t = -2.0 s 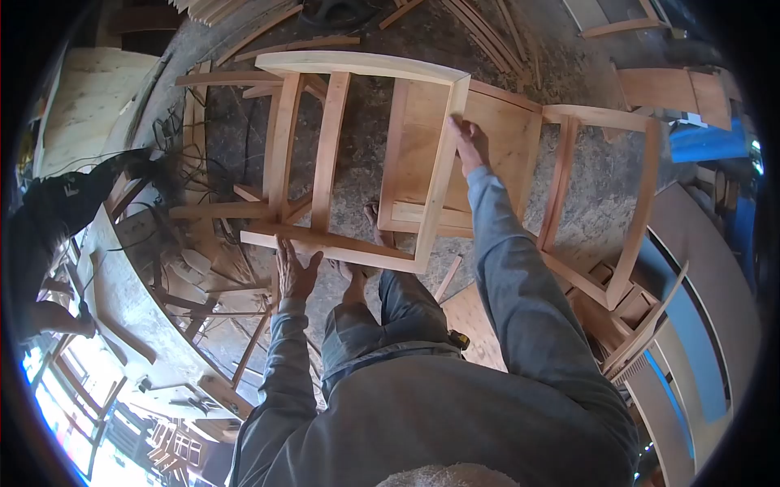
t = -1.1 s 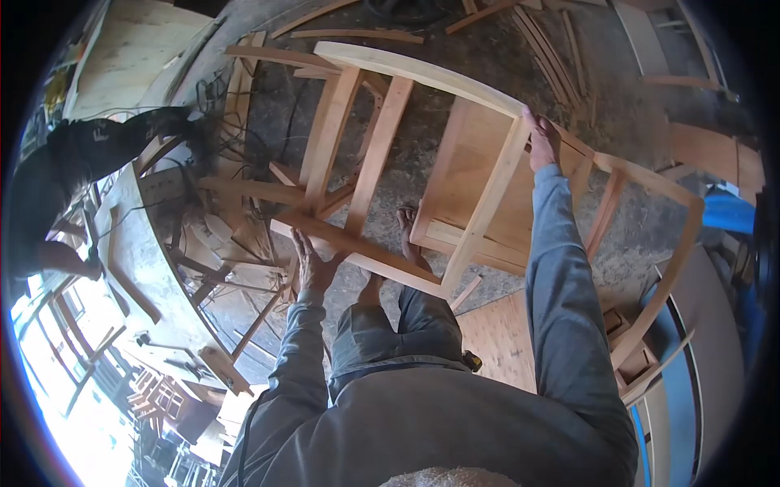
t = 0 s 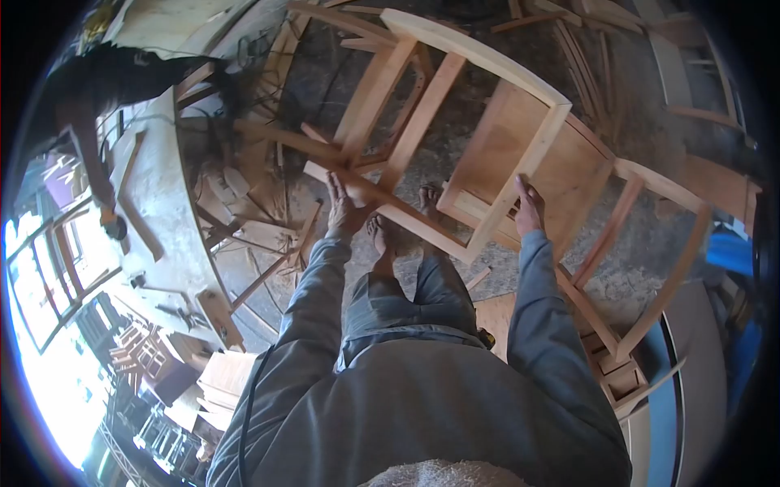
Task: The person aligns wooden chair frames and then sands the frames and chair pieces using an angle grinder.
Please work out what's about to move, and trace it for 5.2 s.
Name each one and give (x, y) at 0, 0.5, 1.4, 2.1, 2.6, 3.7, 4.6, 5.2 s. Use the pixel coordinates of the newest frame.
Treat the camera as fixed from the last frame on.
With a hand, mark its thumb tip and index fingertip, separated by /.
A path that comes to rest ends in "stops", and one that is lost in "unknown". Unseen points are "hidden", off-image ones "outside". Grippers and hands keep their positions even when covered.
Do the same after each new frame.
wooden chair with plywood seat: (579, 195) (579, 195) (579, 195) (583, 221) (588, 219) (607, 175) (610, 158) (611, 126)
left hand: (379, 204)/(329, 173) (375, 207)/(331, 171) (373, 206)/(333, 168) (370, 244)/(359, 238) (424, 270)/(411, 260) (476, 255)/(468, 252) (460, 282)/(439, 277) (443, 299)/(428, 298)
right hand: (517, 178)/(514, 181) (485, 221)/(485, 222) (498, 232)/(497, 232) (635, 317)/(654, 317) (645, 292)/(646, 293) (688, 232)/(689, 230) (702, 193)/(702, 195) (708, 142)/(707, 141)

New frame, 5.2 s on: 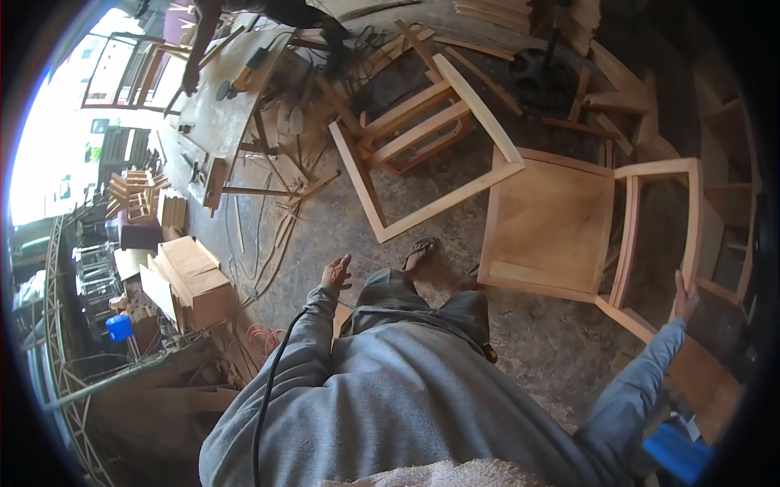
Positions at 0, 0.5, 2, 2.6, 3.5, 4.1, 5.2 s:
seatless wooden chair frame: (417, 135) (417, 135) (398, 151) (393, 146) (426, 174) (433, 175) (440, 172)
left hand: (348, 254)/(344, 256) (334, 161)/(336, 150) (351, 196)/(348, 197) (351, 195)/(349, 196) (395, 227)/(389, 229) (400, 231)/(397, 232) (291, 229)/(296, 230)
right hand: (679, 272)/(681, 275) (556, 224)/(568, 233) (474, 233)/(499, 230) (476, 207)/(507, 202) (536, 225)/(561, 216) (541, 228)/(561, 221) (376, 256)/(386, 252)

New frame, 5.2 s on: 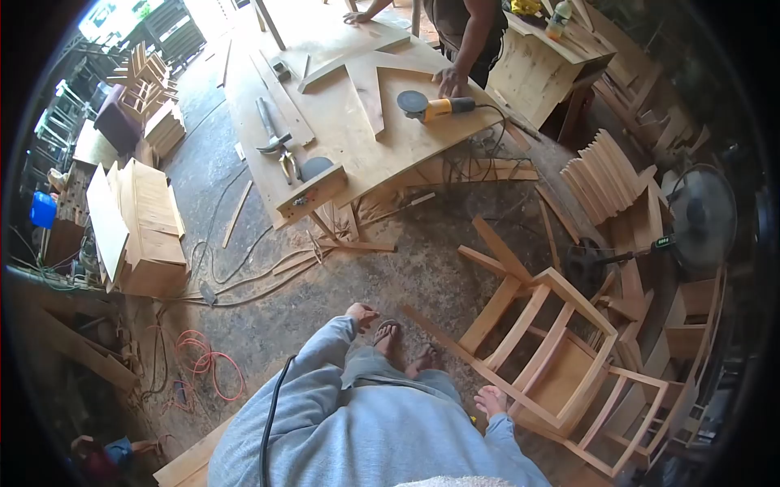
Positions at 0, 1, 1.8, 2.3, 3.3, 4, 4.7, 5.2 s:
yellow angle grinder: (436, 107) (436, 107) (436, 107) (437, 112) (435, 127) (434, 128) (431, 156) (419, 159)
left hand: (380, 315)/(375, 313) (390, 235)/(393, 232) (369, 193)/(377, 200) (402, 182)/(401, 193) (366, 127)/(346, 123) (379, 128)/(355, 124) (381, 137)/(355, 123) (403, 162)/(434, 179)
right hand: (480, 390)/(483, 388) (447, 300)/(451, 298) (443, 118)/(451, 94) (452, 119)/(442, 101) (450, 136)/(447, 119) (445, 137)/(446, 123) (418, 171)/(436, 169) (399, 172)/(414, 166)

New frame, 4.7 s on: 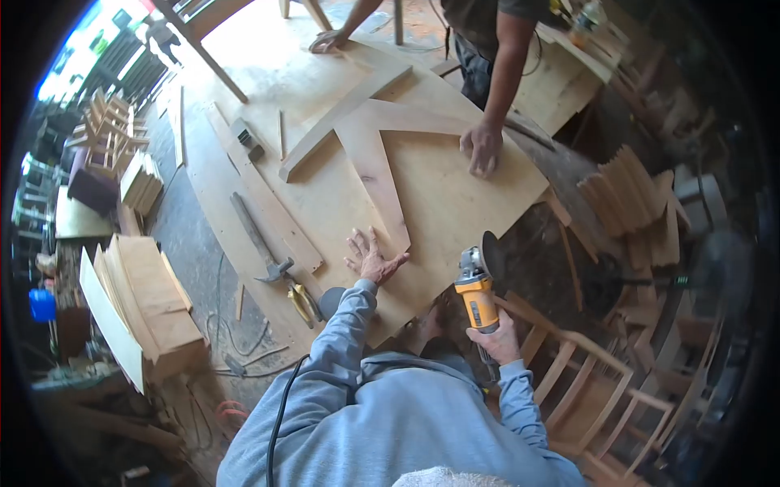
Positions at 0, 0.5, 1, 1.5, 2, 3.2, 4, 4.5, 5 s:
yellow angle grinder: (478, 295) (476, 342) (515, 377) (542, 366) (548, 363) (557, 393) (542, 383) (547, 367) (549, 359)
left hand: (409, 255)/(369, 228) (465, 379)/(491, 361) (515, 415)/(526, 398) (536, 392)/(540, 381) (543, 386)/(543, 380) (564, 387)/(554, 394) (551, 382)/(540, 386) (542, 381)/(540, 376) (546, 373)/(545, 369)
right hand: (468, 331)/(485, 314) (461, 388)/(472, 361) (494, 418)/(514, 401) outside outside (546, 385)/(546, 387) (532, 376)/(532, 380) (534, 363)/(538, 373) (534, 357)/(541, 365)

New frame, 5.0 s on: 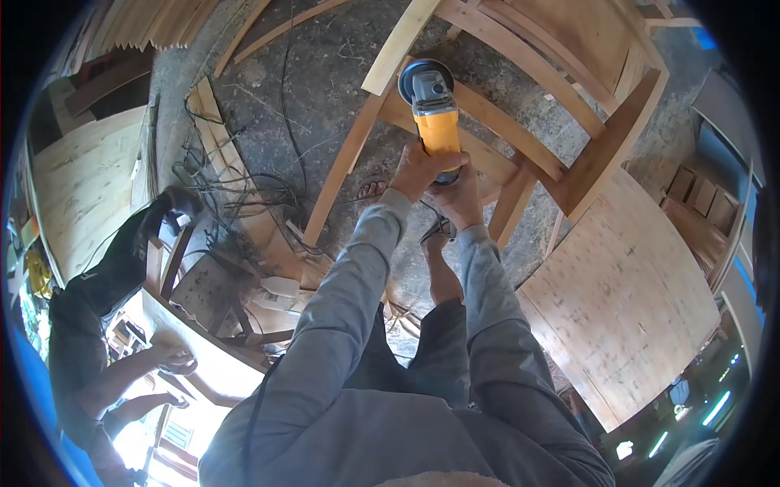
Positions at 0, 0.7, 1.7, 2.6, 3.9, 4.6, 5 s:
yellow angle grinder: (436, 124) (493, 159) (526, 186) (439, 129) (434, 120) (506, 185) (455, 140)
left hand: (461, 160)/(455, 149) (505, 198)/(499, 185) (536, 223)/(527, 202) (467, 166)/(461, 156) (462, 153)/(459, 142) (520, 221)/(515, 203) (481, 175)/(475, 163)
right hand: (422, 183)/(445, 150) (465, 205)/(486, 190) (490, 226)/(509, 215) (430, 190)/(451, 158) (426, 179)/(449, 145) (477, 228)/(495, 210) (441, 193)/(465, 166)

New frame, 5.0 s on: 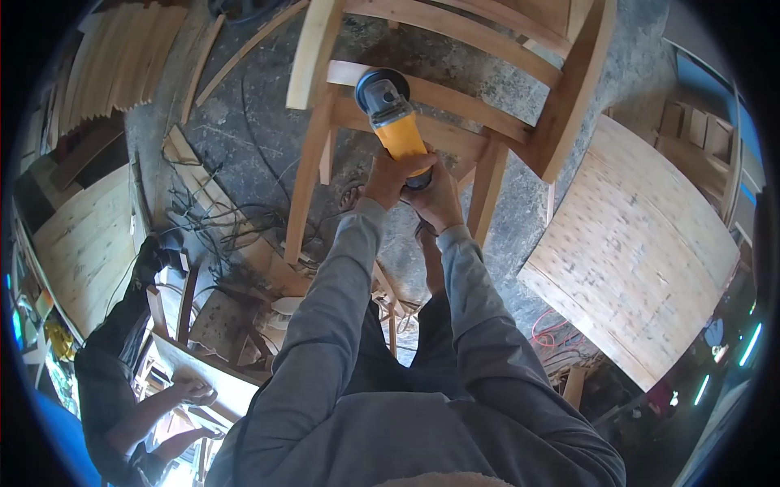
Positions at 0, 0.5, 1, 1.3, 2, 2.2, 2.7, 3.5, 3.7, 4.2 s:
yellow angle grinder: (397, 129) (512, 154) (460, 158) (413, 46) (419, 46) (470, 66) (529, 99) (480, 76) (430, 49) (383, 39)
left hand: (430, 157)/(425, 147) (524, 192)/(515, 173) (483, 198)/(473, 181) (449, 80)/(436, 74) (456, 75)/(447, 68) (501, 103)/(490, 93) (545, 138)/(536, 123) (500, 113)/(491, 100) (458, 84)/(450, 76) (418, 65)/(412, 61)
right hand: (396, 186)/(417, 152) (480, 202)/(496, 191) (436, 213)/(458, 194) (405, 116)/(431, 85) (409, 114)/(435, 84) (447, 130)/(475, 110) (492, 147)/(515, 133) (444, 133)/(471, 115) (403, 111)/(429, 91) (376, 106)/(400, 76)

